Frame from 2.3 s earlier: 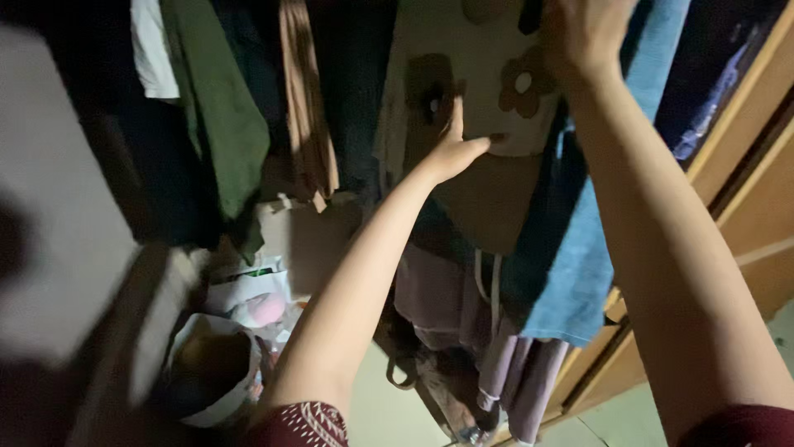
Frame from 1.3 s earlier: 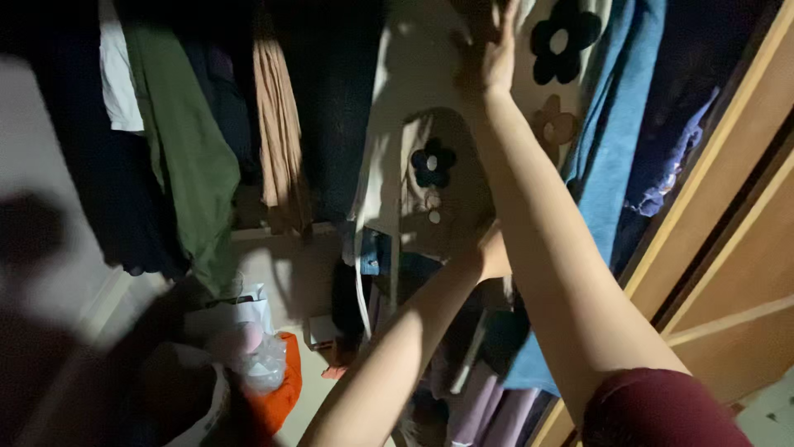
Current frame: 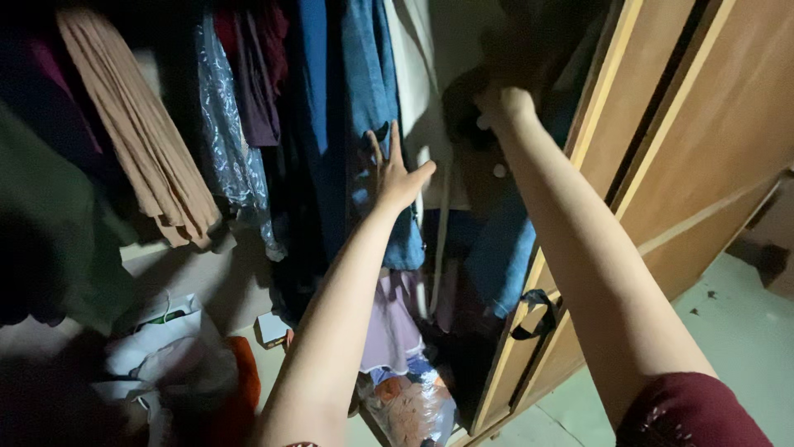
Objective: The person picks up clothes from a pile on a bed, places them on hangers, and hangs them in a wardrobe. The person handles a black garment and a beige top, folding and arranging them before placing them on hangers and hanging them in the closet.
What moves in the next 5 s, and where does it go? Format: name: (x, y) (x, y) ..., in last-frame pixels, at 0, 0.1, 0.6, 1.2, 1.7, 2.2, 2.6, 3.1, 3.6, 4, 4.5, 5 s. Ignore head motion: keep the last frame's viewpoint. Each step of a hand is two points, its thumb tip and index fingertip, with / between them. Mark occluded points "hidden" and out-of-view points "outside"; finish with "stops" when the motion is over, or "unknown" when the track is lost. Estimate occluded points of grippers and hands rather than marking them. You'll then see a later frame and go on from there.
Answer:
beige top with flower patches: (465, 106) (470, 110) (499, 124) (509, 124) stops
wooden wardrobe door with black loop handle: (602, 155) (602, 155) (602, 155) (602, 155) (602, 155) (620, 185) (640, 179) (641, 176) (653, 177) (643, 184) (592, 191) (608, 194)
left hand: (434, 164)/(388, 115) (435, 172)/(391, 126) (539, 204)/(497, 155) (548, 200)/(536, 176) (563, 234)/(537, 197) (557, 252)/(538, 222) (561, 267)/(551, 228) (559, 265)/(548, 230) (567, 271)/(549, 251) (558, 278)/(545, 268) (496, 308)/(484, 269) (541, 278)/(530, 254)
right hand: (475, 95)/(488, 79) (479, 102)/(492, 75) (540, 158)/(537, 121) (538, 153)/(539, 114) (556, 171)/(542, 141) (559, 208)/(540, 177) (563, 203)/(542, 171) (565, 199)/(548, 170) (568, 190)/(626, 141) (555, 197)/(618, 138) (506, 206)/(547, 152) (546, 189)/(593, 141)

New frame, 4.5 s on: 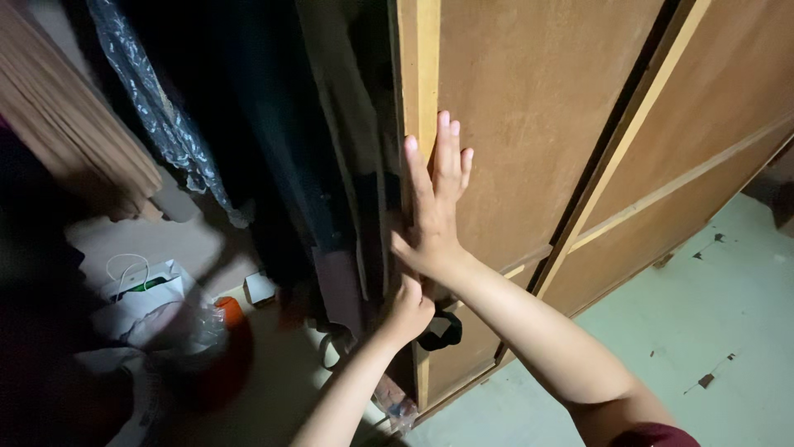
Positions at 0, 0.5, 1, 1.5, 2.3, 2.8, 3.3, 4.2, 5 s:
wooden wardrobe door with black loop handle: (502, 180) (528, 181) (550, 181) (542, 204) (542, 204) hidden hidden hidden hidden
left hand: (422, 296)/(412, 253) (470, 265)/(463, 238) (515, 277)/(487, 255) (548, 317)/(503, 264) outside/(771, 401) outside outside outside unknown
right hand: (388, 201)/(413, 141) (451, 176)/(485, 122) (483, 180)/(523, 127) (541, 251)/(583, 202) outside outside outside outside unknown

